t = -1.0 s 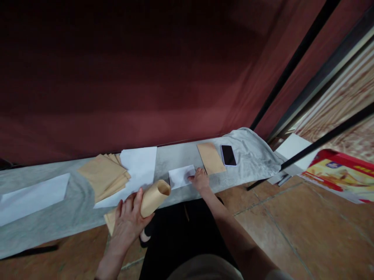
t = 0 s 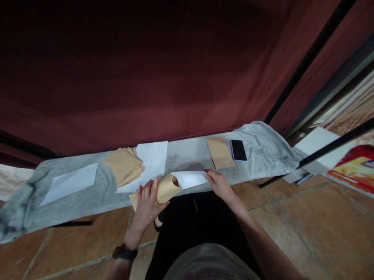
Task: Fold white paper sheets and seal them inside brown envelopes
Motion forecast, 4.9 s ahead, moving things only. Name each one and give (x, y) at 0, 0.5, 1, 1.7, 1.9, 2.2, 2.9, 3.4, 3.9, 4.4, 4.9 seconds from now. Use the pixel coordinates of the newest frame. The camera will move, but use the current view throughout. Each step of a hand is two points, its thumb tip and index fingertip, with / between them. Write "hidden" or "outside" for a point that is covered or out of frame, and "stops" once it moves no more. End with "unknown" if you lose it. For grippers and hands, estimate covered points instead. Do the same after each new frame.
brown envelope: (156, 192) (164, 189) (176, 185) (177, 185) (177, 184) (178, 184) (182, 169) (182, 168) (183, 167) (185, 162) (185, 160)
folded white paper: (191, 179) (193, 181) (195, 176) (198, 178) (200, 176) (202, 174) hidden hidden hidden hidden hidden
left hand: (167, 198)/(156, 179) (172, 198)/(164, 176) (182, 197)/(177, 173) (183, 196)/(180, 173) (183, 195)/(181, 173) (184, 195)/(183, 172) (190, 183)/(186, 180) (190, 183)/(186, 179) (190, 183)/(185, 177) (186, 177)/(182, 168) (179, 169)/(179, 160)
right hand: (205, 175)/(203, 179) (204, 180)/(205, 185) (195, 183)/(194, 189) (198, 181)/(198, 184) (199, 181)/(200, 184) (201, 181)/(203, 173) (199, 175)/(199, 175) (200, 173)/(199, 177) unknown

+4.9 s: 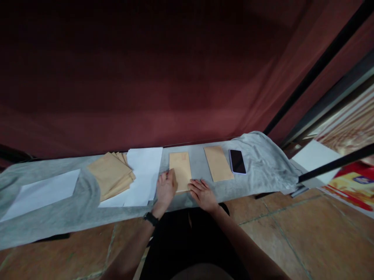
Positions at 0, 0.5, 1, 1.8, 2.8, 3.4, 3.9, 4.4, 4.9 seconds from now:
left hand: (174, 181)/(174, 170) (189, 167)/(189, 158) (186, 194)/(189, 182) (180, 194)/(186, 189) (187, 175)/(189, 167) (183, 185)/(187, 179) (176, 190)/(181, 185) (183, 201)/(184, 189) (181, 202)/(183, 189)
right hand: (191, 193)/(187, 187) (191, 192)/(186, 187) (192, 186)/(187, 181) (183, 171)/(184, 163) (191, 197)/(186, 189) (191, 191)/(186, 190) (187, 193)/(184, 188) (187, 200)/(185, 190) (183, 198)/(182, 188)

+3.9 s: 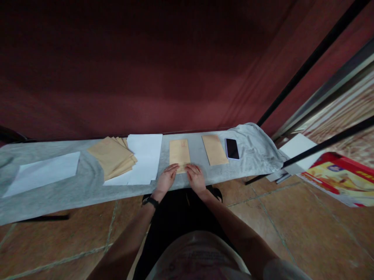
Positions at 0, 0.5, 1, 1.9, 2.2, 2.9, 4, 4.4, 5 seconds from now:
brown envelope: (180, 156) (180, 155) (179, 156) (179, 155) (179, 156) (179, 155) (181, 153) (189, 154) (190, 157)
left hand: (176, 171)/(180, 168) (182, 180)/(184, 170) (180, 181)/(182, 171) (184, 182)/(184, 172) (182, 182)/(184, 173) (189, 159)/(189, 151) (179, 163)/(178, 159) (184, 166)/(178, 159) (184, 171)/(181, 163)
right hand: (186, 174)/(183, 170) (186, 179)/(184, 171) (183, 178)/(181, 170) (181, 155)/(181, 146) (183, 175)/(182, 166) (179, 182)/(180, 173) (182, 172)/(181, 168) (189, 165)/(189, 170) (194, 179)/(192, 170)

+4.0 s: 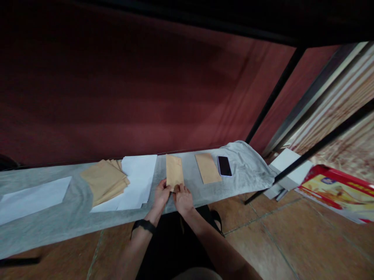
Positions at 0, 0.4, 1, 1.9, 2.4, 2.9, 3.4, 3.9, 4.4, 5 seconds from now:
brown envelope: (175, 173) (182, 173) (184, 176) (184, 177) (184, 173) (184, 174) stops
left hand: (172, 183)/(171, 180) (178, 186)/(172, 179) (178, 192)/(175, 183) (191, 171)/(192, 165) (189, 191)/(191, 181) (189, 205)/(192, 192) (189, 205)/(193, 193) (189, 208)/(191, 194) (188, 208)/(184, 194) (194, 178)/(191, 169)
right hand: (175, 193)/(175, 188) (182, 184)/(182, 190) (188, 200)/(185, 190) (185, 201)/(185, 189) (194, 192)/(188, 186) (183, 177)/(185, 168) (184, 176)/(187, 168) (188, 192)/(189, 182) (190, 207)/(190, 192) (192, 208)/(190, 193)

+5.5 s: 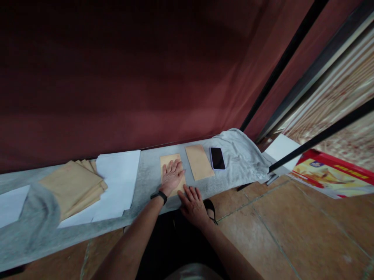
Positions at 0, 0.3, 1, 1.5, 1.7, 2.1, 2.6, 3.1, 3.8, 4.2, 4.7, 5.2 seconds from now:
brown envelope: (173, 174) (173, 174) (171, 175) (171, 176) (171, 177) (172, 175) (171, 173) (172, 174) (177, 173) (197, 157) (198, 160) (199, 163)
left hand: (183, 172)/(181, 163) (181, 181)/(181, 170) (178, 212)/(180, 195) (176, 215)/(178, 196) (174, 215)/(174, 197) (170, 214)/(170, 197) (170, 214)/(171, 197) (167, 201)/(171, 192) (173, 200)/(180, 192) (170, 200)/(174, 190) stops
right hand: (182, 208)/(179, 193) (182, 206)/(180, 192) (180, 202)/(179, 191) (180, 206)/(182, 192) (182, 205)/(183, 191) (178, 202)/(180, 189) (170, 190)/(170, 180) (183, 190)/(182, 179) (179, 185)/(179, 193) (202, 169)/(202, 174) unknown

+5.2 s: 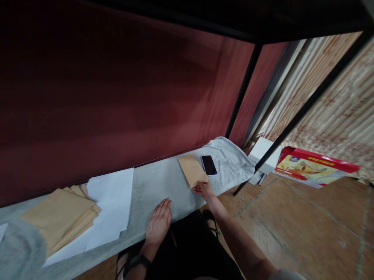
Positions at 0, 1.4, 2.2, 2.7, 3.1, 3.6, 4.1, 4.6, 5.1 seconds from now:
flat white paper sheet: (110, 205) (110, 205) (119, 206) (157, 193) (162, 190) stops
left hand: (167, 213)/(171, 203) (122, 231)/(109, 226) (141, 219)/(147, 206) (179, 210)/(177, 202) (161, 208)/(155, 200) (159, 194)/(158, 184) (158, 179)/(158, 172) (152, 181)/(147, 175) (158, 204)/(155, 193)
right hand: (197, 182)/(197, 184) (195, 189)/(194, 191) (187, 192)/(187, 194) (175, 195)/(176, 196) (181, 190)/(179, 186) (162, 189)/(160, 184) (161, 174)/(160, 169) (164, 172)/(168, 165) (164, 202)/(166, 189)

